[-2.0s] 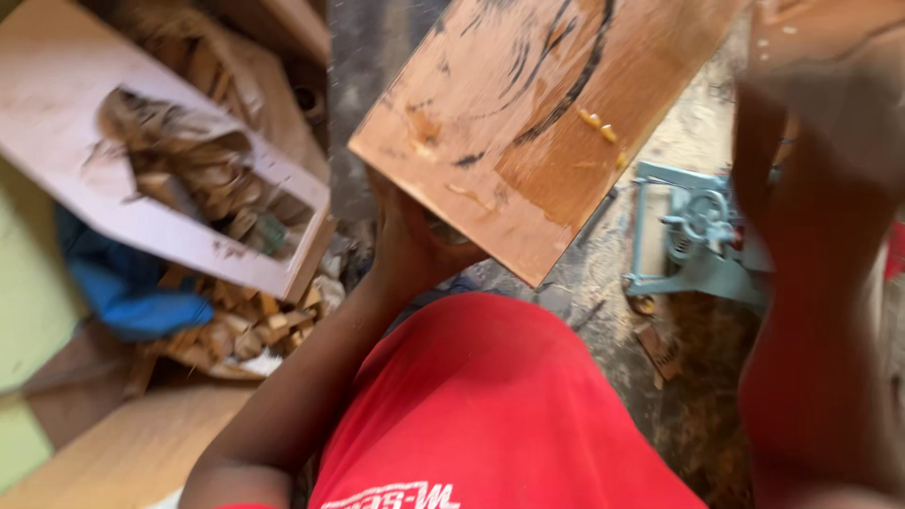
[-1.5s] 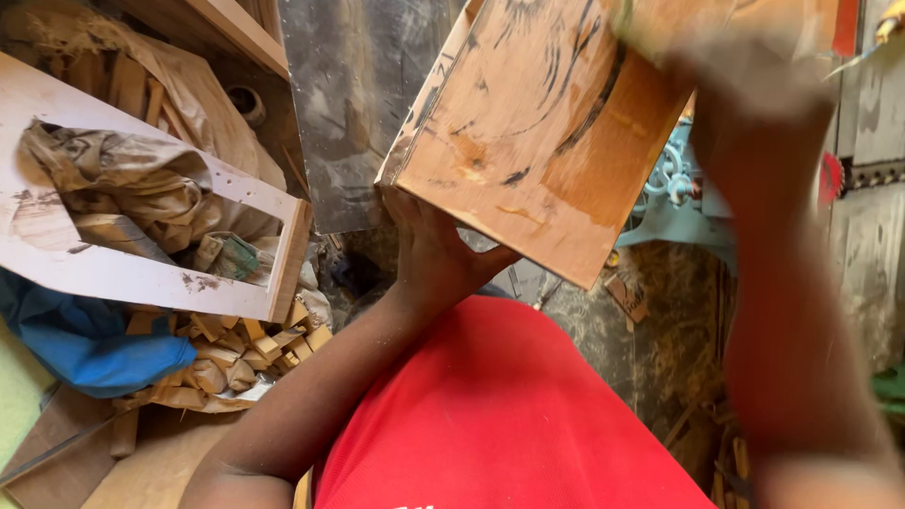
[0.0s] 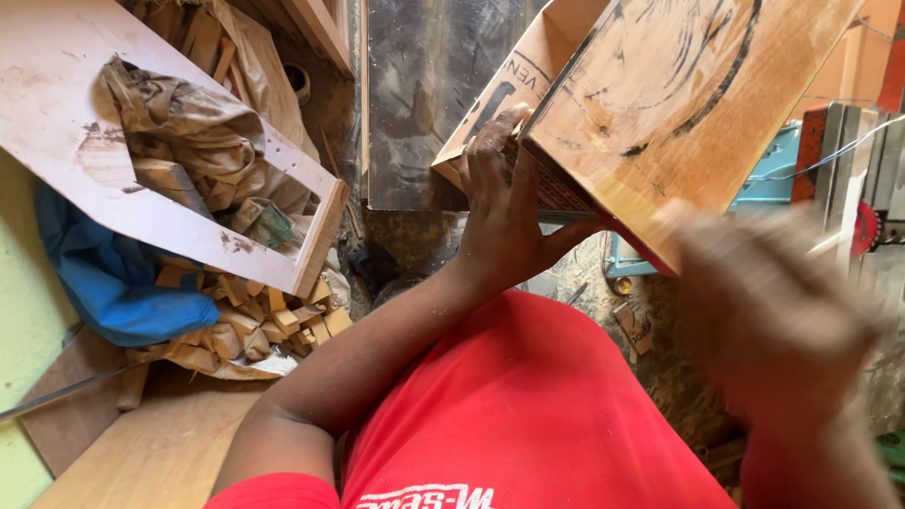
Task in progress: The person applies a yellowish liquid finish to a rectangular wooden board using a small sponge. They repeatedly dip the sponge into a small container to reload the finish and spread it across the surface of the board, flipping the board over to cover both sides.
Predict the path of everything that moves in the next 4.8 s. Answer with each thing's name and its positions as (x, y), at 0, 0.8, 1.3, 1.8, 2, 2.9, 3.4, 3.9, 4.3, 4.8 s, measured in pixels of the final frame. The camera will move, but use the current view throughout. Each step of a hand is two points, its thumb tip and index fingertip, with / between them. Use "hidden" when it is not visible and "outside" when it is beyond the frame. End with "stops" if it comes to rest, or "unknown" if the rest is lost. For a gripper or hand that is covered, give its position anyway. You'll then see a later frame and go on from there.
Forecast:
plywood drawer with black printed lettering: (672, 85) (688, 72) (620, 70) (616, 22) (616, 22) (616, 22) (616, 22) outside (595, 22) (598, 28)
small flat glue spreader: (633, 209) outside outside outside outside hidden hidden outside outside outside
left hand: (609, 227)/(531, 119) (557, 219)/(494, 139) (513, 265)/(466, 253) (564, 306)/(502, 314) (564, 294)/(504, 298) (576, 277)/(531, 268) (575, 277)/(528, 270) (491, 258)/(461, 254) (416, 130)/(415, 109) (434, 116)/(448, 90)
right hand: (674, 232)/(661, 210) outside outside outside outside outside outside outside outside outside

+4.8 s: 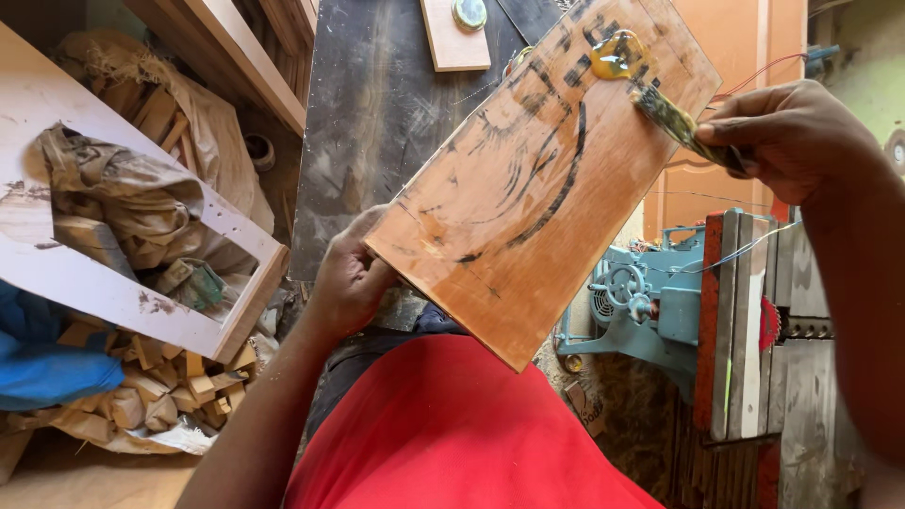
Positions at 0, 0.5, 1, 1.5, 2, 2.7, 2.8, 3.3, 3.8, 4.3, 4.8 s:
plywood drawer with black printed lettering: (552, 177) (553, 172) (534, 166) (535, 160) (538, 169) (545, 168) (546, 170) (543, 163) (545, 166) (555, 174) (543, 169)
small flat glue spreader: (679, 124) (640, 58) (608, 42) outside (622, 6) (585, 39) (546, 69) (544, 48) (589, 31) (522, 106) (533, 80)
left hand: (400, 244)/(414, 217) (421, 249)/(419, 207) (418, 247)/(420, 205) (419, 247)/(420, 203) (423, 245)/(422, 200) (431, 252)/(426, 204) (430, 252)/(426, 205) (429, 248)/(425, 201) (428, 246)/(424, 199) (430, 255)/(425, 202) (429, 259)/(419, 203)
right hand: (708, 128)/(704, 135) (681, 79)/(674, 77) (672, 33)/(655, 42) (667, 3)/(658, 22) outside/(658, 12) (619, 63)/(602, 63) (581, 100)/(574, 95) (587, 41)/(572, 32) (640, 65)/(621, 67) (551, 130)/(540, 120) (576, 111)/(551, 98)

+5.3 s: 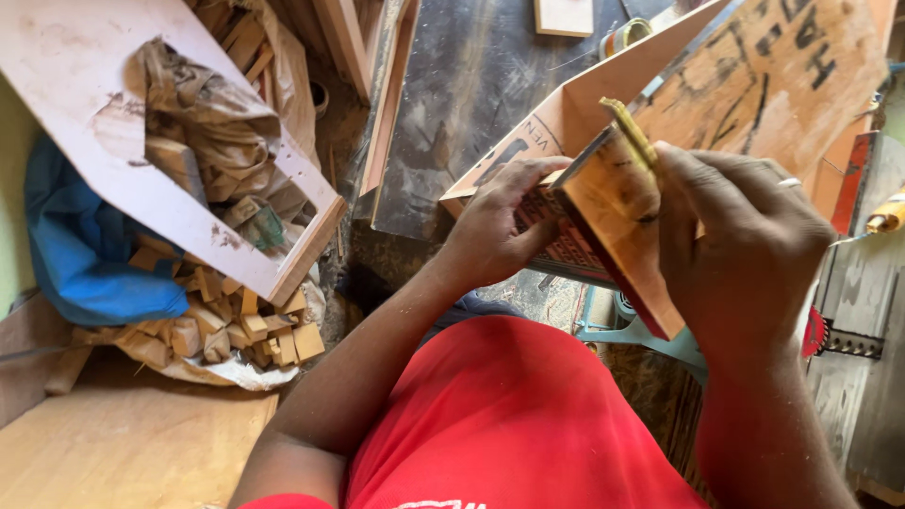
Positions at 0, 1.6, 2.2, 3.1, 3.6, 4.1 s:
plywood drawer with black printed lettering: (693, 127) (708, 148) (708, 168) (692, 186) (643, 213) (696, 149)
small flat glue spreader: (632, 134) hidden (641, 240) (624, 291) (605, 250) (723, 237)
left hand: (568, 219)/(564, 162) (563, 204)/(560, 159) (558, 228)/(550, 164) (547, 285)/(504, 214) (574, 301)/(535, 244) (571, 296)/(535, 226)
right hand: (650, 177)/(644, 158) (878, 74)/(889, 50) (704, 250)/(693, 222) (690, 270)/(677, 266) (662, 291)/(640, 280) (755, 259)/(753, 254)

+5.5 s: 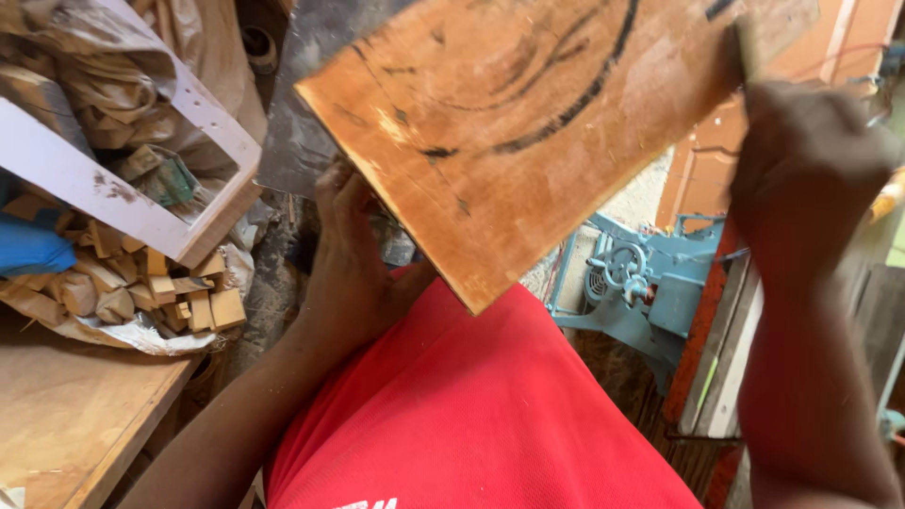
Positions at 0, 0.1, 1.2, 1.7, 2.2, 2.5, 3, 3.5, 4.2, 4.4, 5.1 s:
plywood drawer with black printed lettering: (552, 113) (557, 100) (548, 99) (573, 66) (555, 89) (557, 30) (594, 67) (515, 43) (573, 49) stops
small flat glue spreader: (748, 54) (689, 94) hidden (340, 152) outside (266, 80) (587, 316) (752, 268) (827, 194) (804, 114) outside
left hand: (448, 257)/(375, 157) (448, 255)/(375, 156) (447, 267)/(372, 165) (443, 267)/(372, 167) (439, 276)/(372, 166) (439, 275)/(374, 165) (442, 274)/(383, 169) (427, 276)/(411, 289) (575, 242)/(565, 225) (631, 223)/(618, 201) (571, 42)/(546, 32)
right hand: (776, 96)/(750, 102) (718, 165)/(702, 152) outside (439, 178)/(436, 165) (482, 35)/(475, 22) (348, 141)/(351, 138) (688, 315)/(643, 290) (764, 282)/(777, 270) (858, 212)/(853, 208) (830, 128)/(829, 117) outside

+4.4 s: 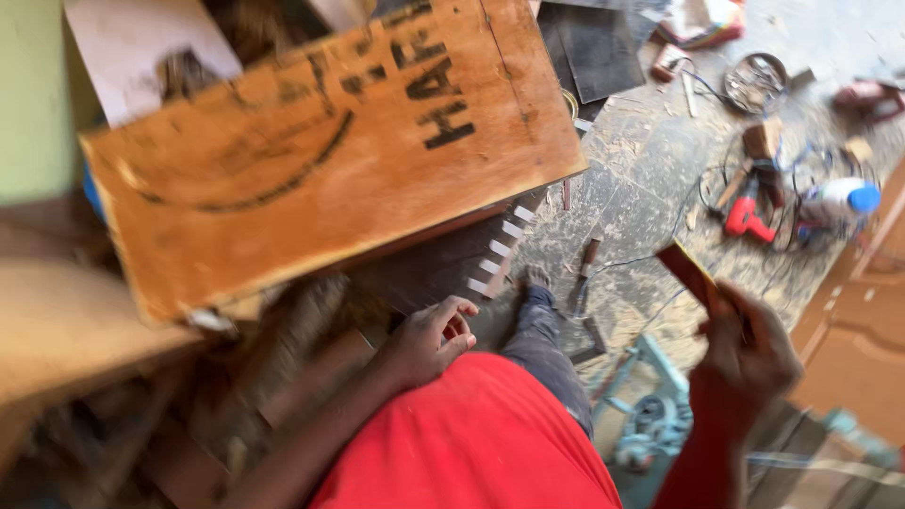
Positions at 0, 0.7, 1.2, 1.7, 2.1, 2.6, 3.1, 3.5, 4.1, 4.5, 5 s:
small flat glue spreader: (690, 276) (538, 93) (560, 127) (553, 109) (561, 101) outside outside (522, 35) (553, 31) outside (519, 41)
grey-brown rectangular laminate sheet: hidden outside outside outside outside outside (558, 6) (556, 21) hidden hidden hidden
left hand: (471, 331)/(471, 306) (559, 151)/(538, 139) (549, 142)/(496, 120) (533, 153)/(496, 127) (544, 92)/(517, 90) (518, 59)/(519, 70) (522, 82)/(503, 85) (510, 84)/(515, 79) unknown
right hand: (720, 301)/(721, 289) (539, 85)/(551, 95) (586, 126)/(577, 124) (574, 102)/(573, 98) (576, 102)/(569, 102) outside outside (552, 22)/(534, 35) (576, 21)/(564, 22) outside (545, 27)/(536, 38)

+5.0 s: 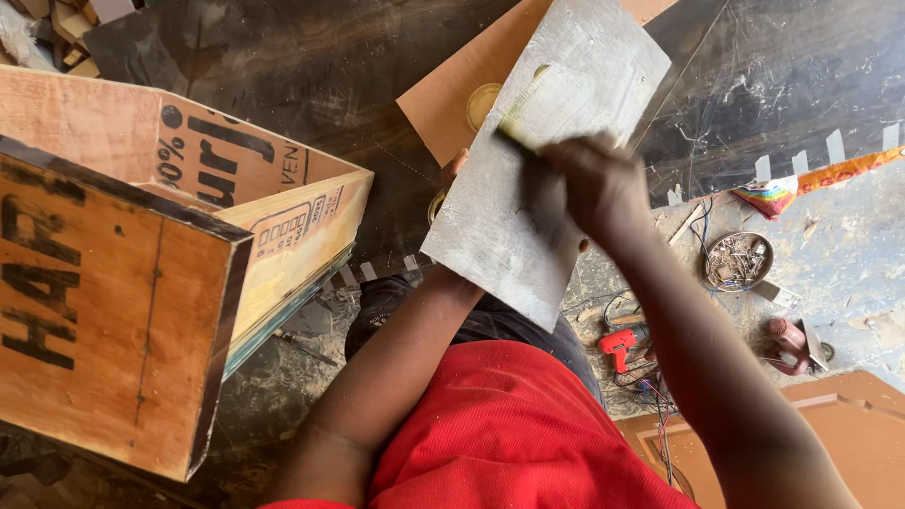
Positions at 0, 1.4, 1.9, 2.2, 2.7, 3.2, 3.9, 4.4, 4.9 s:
small flat glue spreader: (523, 136) (501, 169) (476, 239) (441, 299) (635, 25) (529, 157) (496, 289) (543, 216) (584, 151)
grey-brown rectangular laminate sheet: hidden (528, 181) (517, 177) (519, 184) (501, 181) (508, 182) (506, 165) (523, 143) (543, 145)
right hand: (565, 150)/(545, 153) (543, 183)/(519, 177) (520, 266)/(500, 245) (498, 322)/(472, 300) (673, 26)/(653, 40) (566, 157)/(546, 161) (563, 292)/(537, 279) (681, 52)/(672, 65) (619, 165)/(602, 161)

